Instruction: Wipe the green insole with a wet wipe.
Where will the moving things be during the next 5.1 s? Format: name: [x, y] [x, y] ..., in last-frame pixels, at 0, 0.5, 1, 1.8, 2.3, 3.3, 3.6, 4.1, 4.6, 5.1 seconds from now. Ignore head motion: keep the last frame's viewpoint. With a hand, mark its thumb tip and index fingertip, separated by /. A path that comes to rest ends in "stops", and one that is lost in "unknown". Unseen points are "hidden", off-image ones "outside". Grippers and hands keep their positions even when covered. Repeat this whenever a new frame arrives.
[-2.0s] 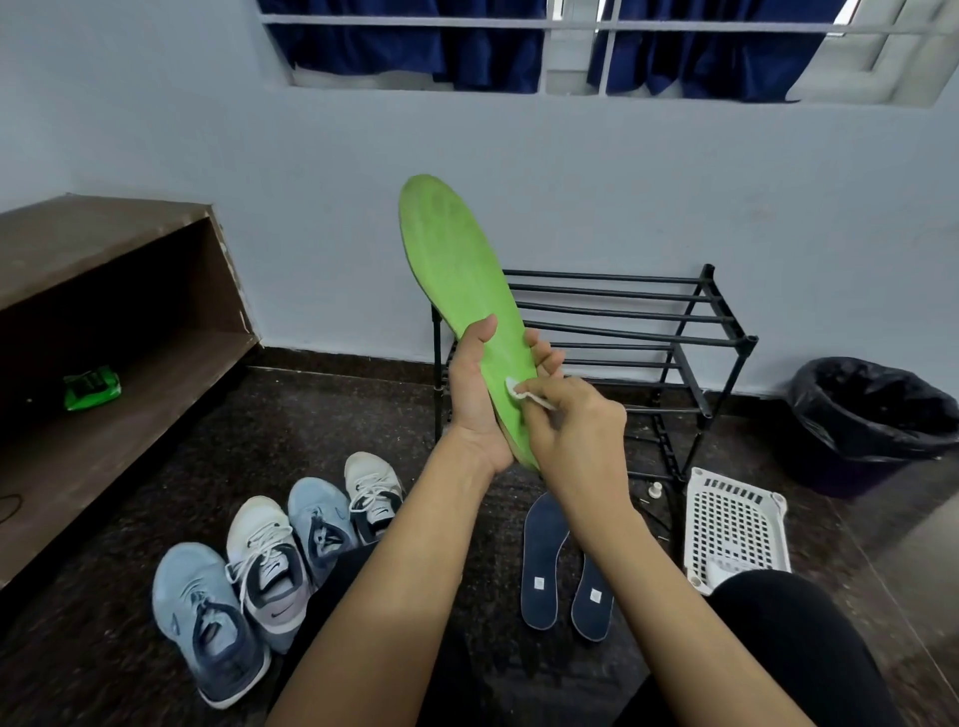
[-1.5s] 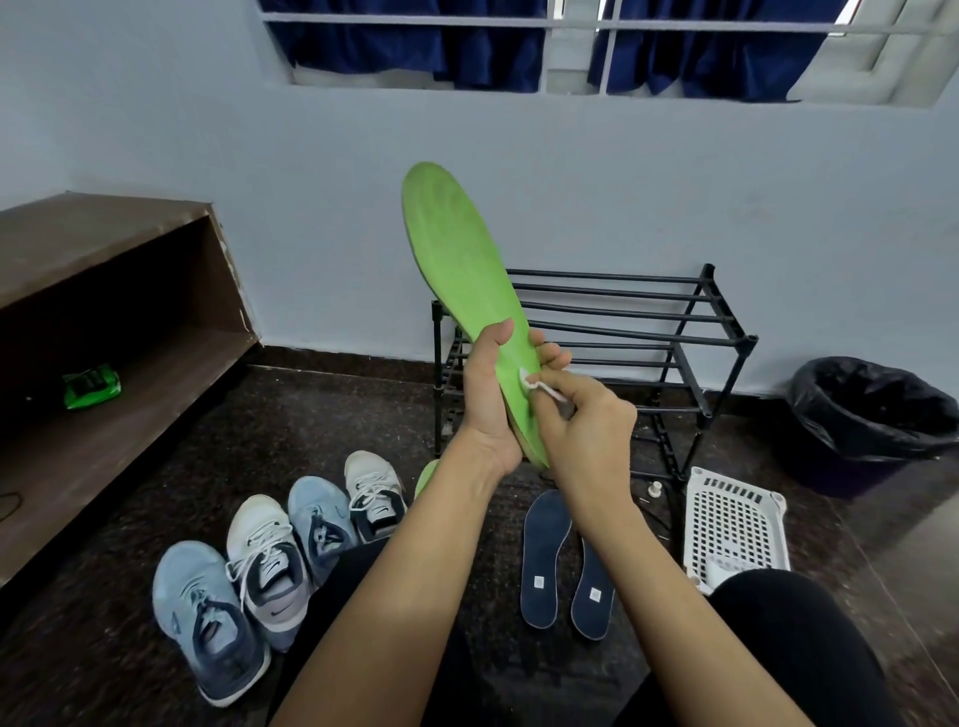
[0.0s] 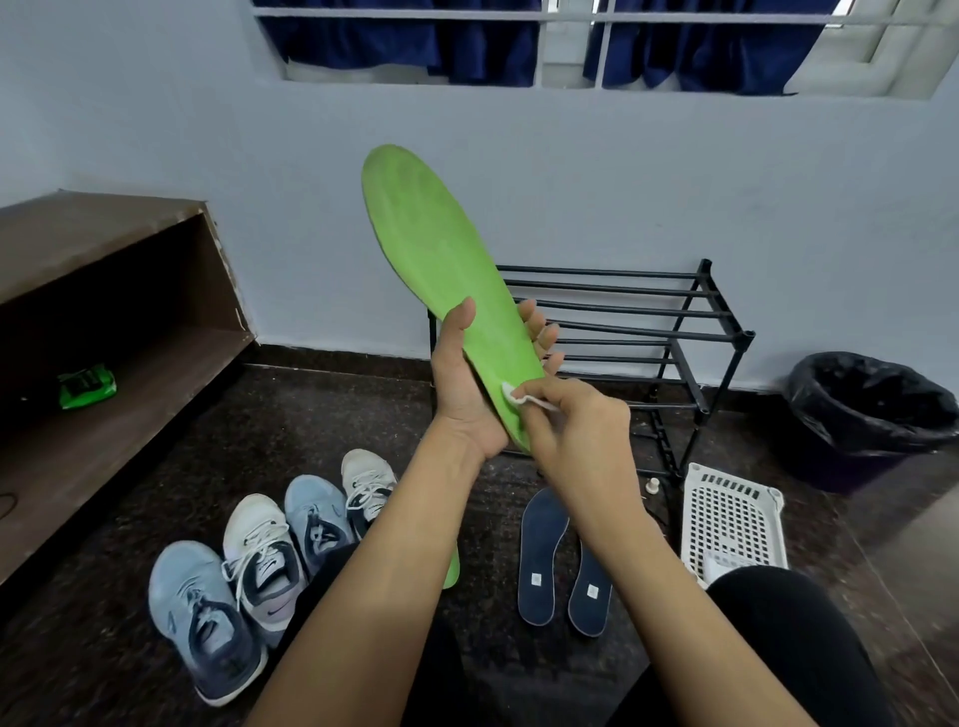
green insole: [470, 289] [472, 302] [460, 300] [456, 304] [454, 304] [461, 303] [459, 308] [456, 315] stops
white wet wipe: [517, 396] [508, 380] [509, 388] [490, 393] [488, 387] [495, 380] [496, 406] [493, 406] [505, 402] [509, 396]
left hand: [499, 305]/[546, 310] [491, 312]/[539, 329] [487, 309]/[530, 327] [470, 305]/[515, 325] [467, 305]/[514, 329] [479, 306]/[526, 328] [464, 300]/[518, 316] [471, 305]/[517, 307] [461, 306]/[520, 315] [458, 302]/[521, 312]
right hand: [521, 400]/[511, 394] [518, 391]/[505, 380] [519, 397]/[505, 386] [495, 394]/[484, 386] [494, 392]/[481, 381] [500, 385]/[489, 376] [504, 414]/[490, 402] [504, 417]/[488, 403] [514, 413]/[501, 401] [517, 403]/[503, 391]

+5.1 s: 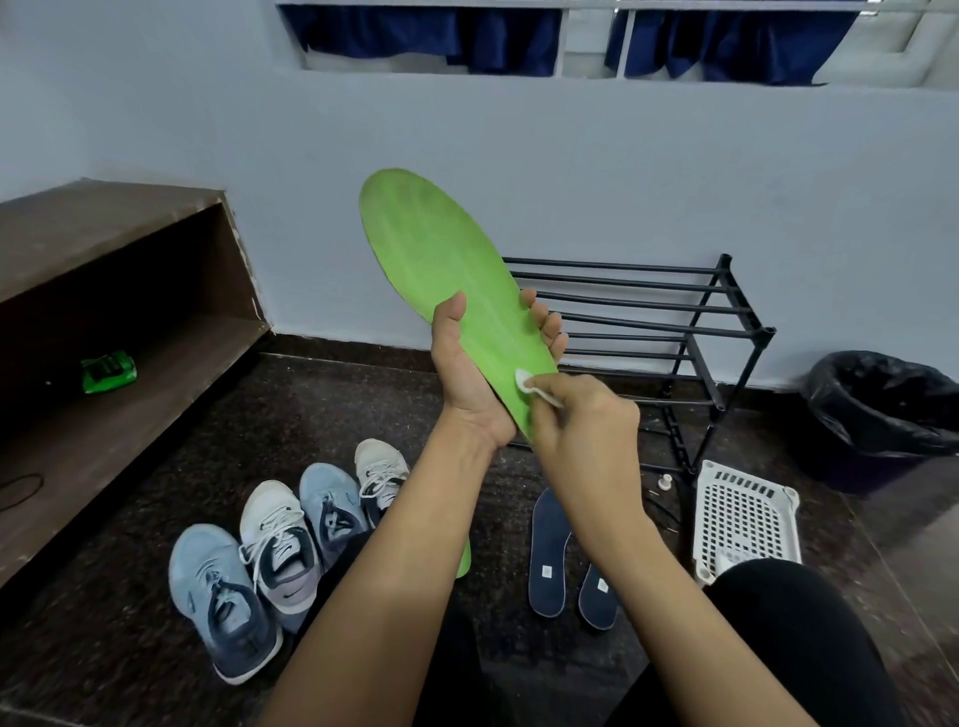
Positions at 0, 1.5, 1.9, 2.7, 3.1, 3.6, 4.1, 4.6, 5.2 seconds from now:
green insole: [482, 306] [510, 305] [514, 311] [501, 306] [506, 309] [508, 306] [513, 308] [510, 317] [516, 322]
white wet wipe: [530, 387] [529, 369] [521, 386] [526, 373] [537, 363] [540, 366] [534, 375] [524, 386] [528, 383]
left hand: [483, 292]/[545, 302] [516, 306]/[572, 320] [532, 306]/[574, 318] [517, 293]/[566, 302] [529, 304]/[565, 303] [544, 319]/[565, 311] [541, 313]/[572, 310] [529, 310]/[565, 305] [530, 312]/[569, 308]
right hand: [538, 394]/[525, 382] [540, 381]/[524, 367] [534, 399]/[517, 383] [542, 384]/[525, 368] [545, 372]/[529, 359] [549, 374]/[533, 360] [543, 377]/[527, 368] [533, 391]/[516, 379] [537, 385]/[520, 376]

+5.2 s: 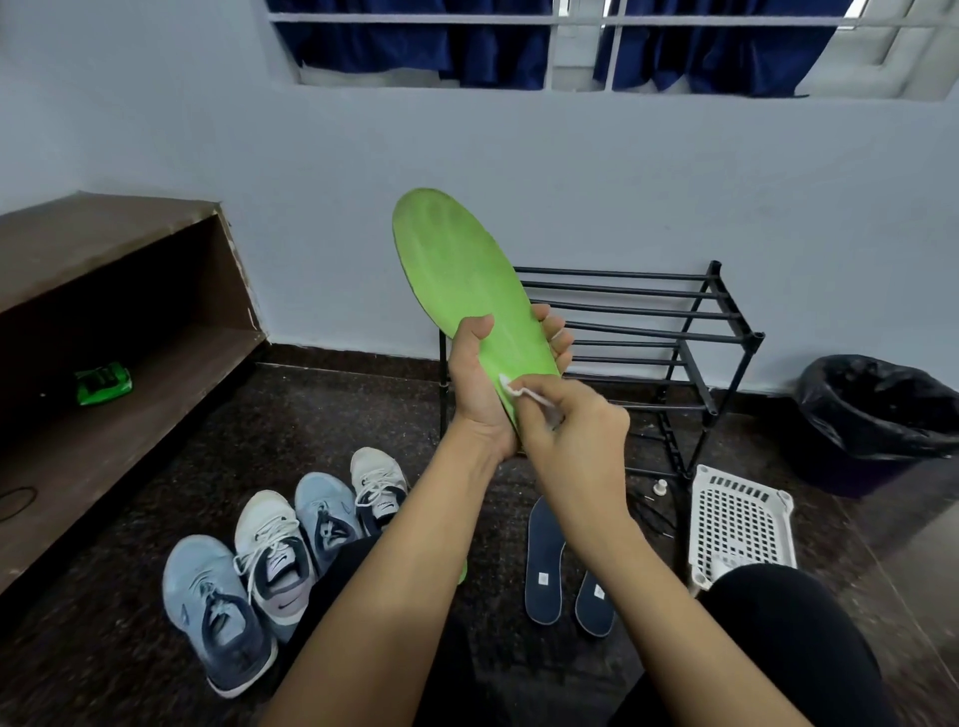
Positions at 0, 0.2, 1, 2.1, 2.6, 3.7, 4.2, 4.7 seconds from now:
white wet wipe: [517, 390] [543, 363] [525, 379] [506, 398] [505, 376] [509, 379] [506, 395] [513, 403]
left hand: [518, 320]/[556, 316] [526, 327]/[564, 327] [525, 321]/[566, 319] [469, 295]/[537, 291] [501, 305]/[549, 310] [510, 309]/[560, 310] [496, 302]/[548, 300] [482, 301]/[536, 293]
right hand: [526, 392]/[509, 382] [552, 372]/[540, 362] [536, 388]/[522, 374] [514, 404]/[501, 390] [525, 389]/[507, 371] [526, 388]/[507, 372] [524, 402]/[502, 386] [520, 408]/[508, 399]

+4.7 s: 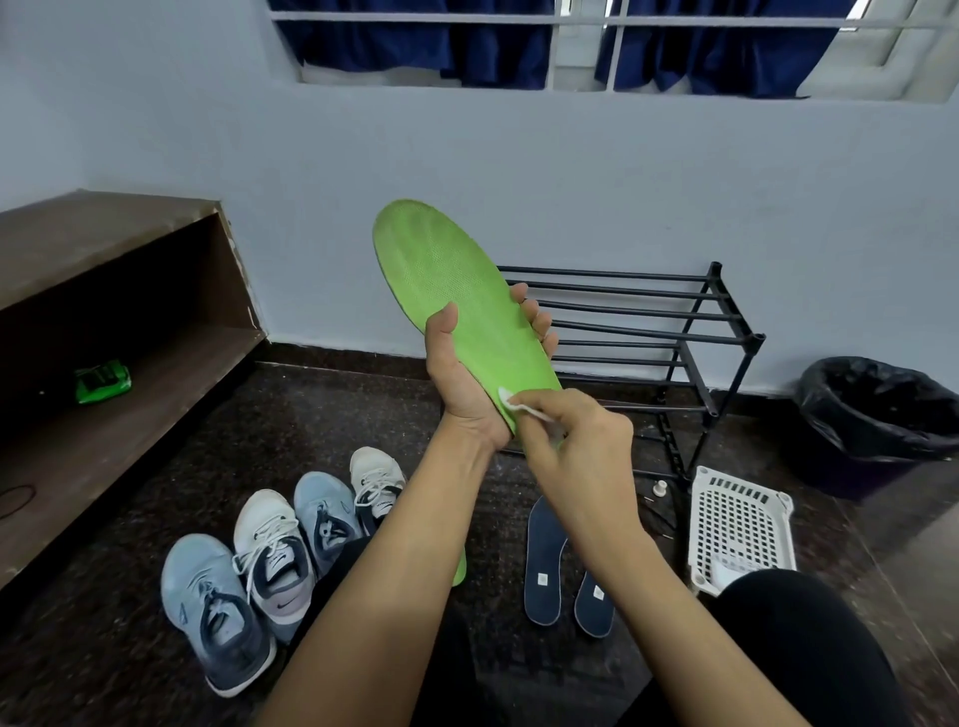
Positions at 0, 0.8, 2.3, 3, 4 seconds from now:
green insole: [493, 336] [503, 340] [524, 339] [528, 346] [544, 366]
white wet wipe: [514, 403] [511, 395] [541, 372] [533, 390] [554, 364]
left hand: [483, 300]/[538, 293] [496, 306]/[550, 305] [532, 313]/[580, 314] [538, 315]/[580, 321] [556, 343]/[596, 338]
right hand: [521, 408]/[509, 399] [527, 401]/[507, 387] [554, 388]/[538, 370] [547, 402]/[527, 383] [561, 372]/[547, 363]

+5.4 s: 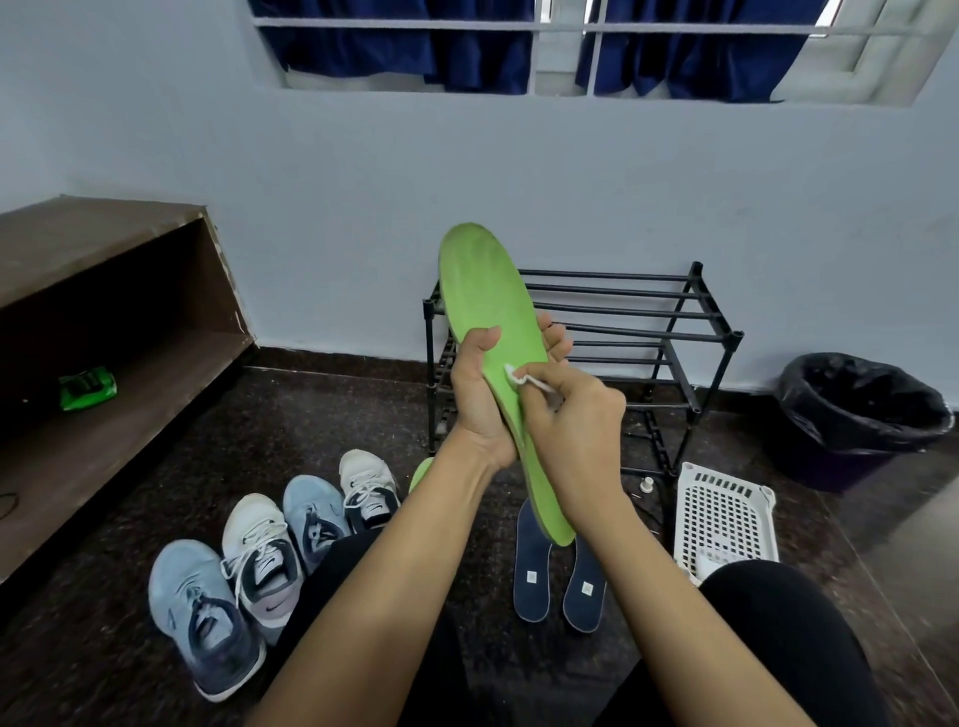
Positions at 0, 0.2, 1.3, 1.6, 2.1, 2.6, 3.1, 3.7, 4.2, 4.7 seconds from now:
white wet wipe: [520, 378] [538, 358] [507, 399] [548, 356] [512, 395] [499, 403] [504, 381] [526, 381] [513, 372] [501, 382]
left hand: [526, 331]/[561, 324] [547, 348]/[573, 334] [512, 319]/[555, 313] [541, 338]/[571, 327] [519, 327]/[558, 315] [496, 304]/[553, 307] [492, 308]/[547, 307] [503, 307]/[550, 300] [508, 308]/[548, 309] [505, 304]/[555, 305]
right hand: [528, 379]/[514, 371] [548, 361]/[535, 355] [515, 406]/[499, 395] [556, 357]/[543, 354] [521, 401]/[504, 388] [513, 411]/[494, 397] [517, 389]/[500, 375] [532, 377]/[518, 376] [518, 374]/[507, 370] [505, 385]/[495, 376]

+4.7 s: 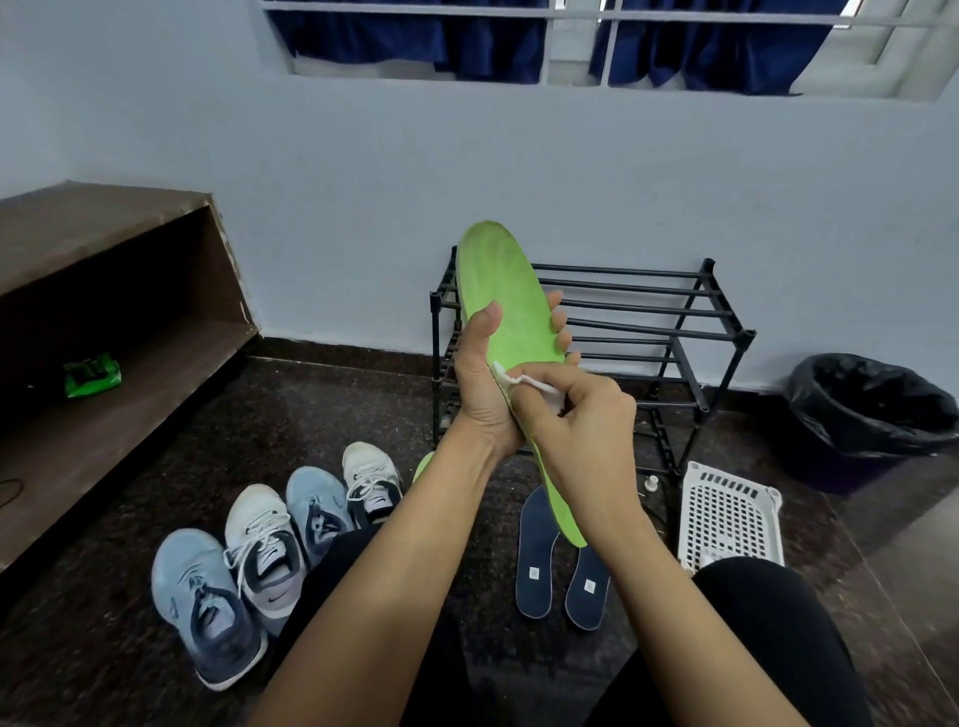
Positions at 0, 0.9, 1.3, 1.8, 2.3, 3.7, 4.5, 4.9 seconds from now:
green insole: [526, 352] [521, 367] [537, 381] [533, 382] [530, 369] [518, 382] [514, 373] [524, 386]
white wet wipe: [512, 378] [533, 363] [532, 366] [528, 371] [518, 381] [519, 361] [509, 397] [540, 369]
left hand: [520, 298]/[568, 300] [528, 301]/[578, 309] [546, 310]/[592, 325] [539, 311]/[586, 330] [527, 304]/[579, 324] [524, 299]/[581, 315] [492, 288]/[559, 290] [518, 302]/[575, 309]
right hand: [517, 381]/[506, 372] [531, 369]/[520, 358] [532, 374]/[519, 361] [527, 373]/[516, 361] [520, 385]/[507, 374] [528, 365]/[516, 354] [515, 400]/[503, 390] [548, 370]/[536, 361]

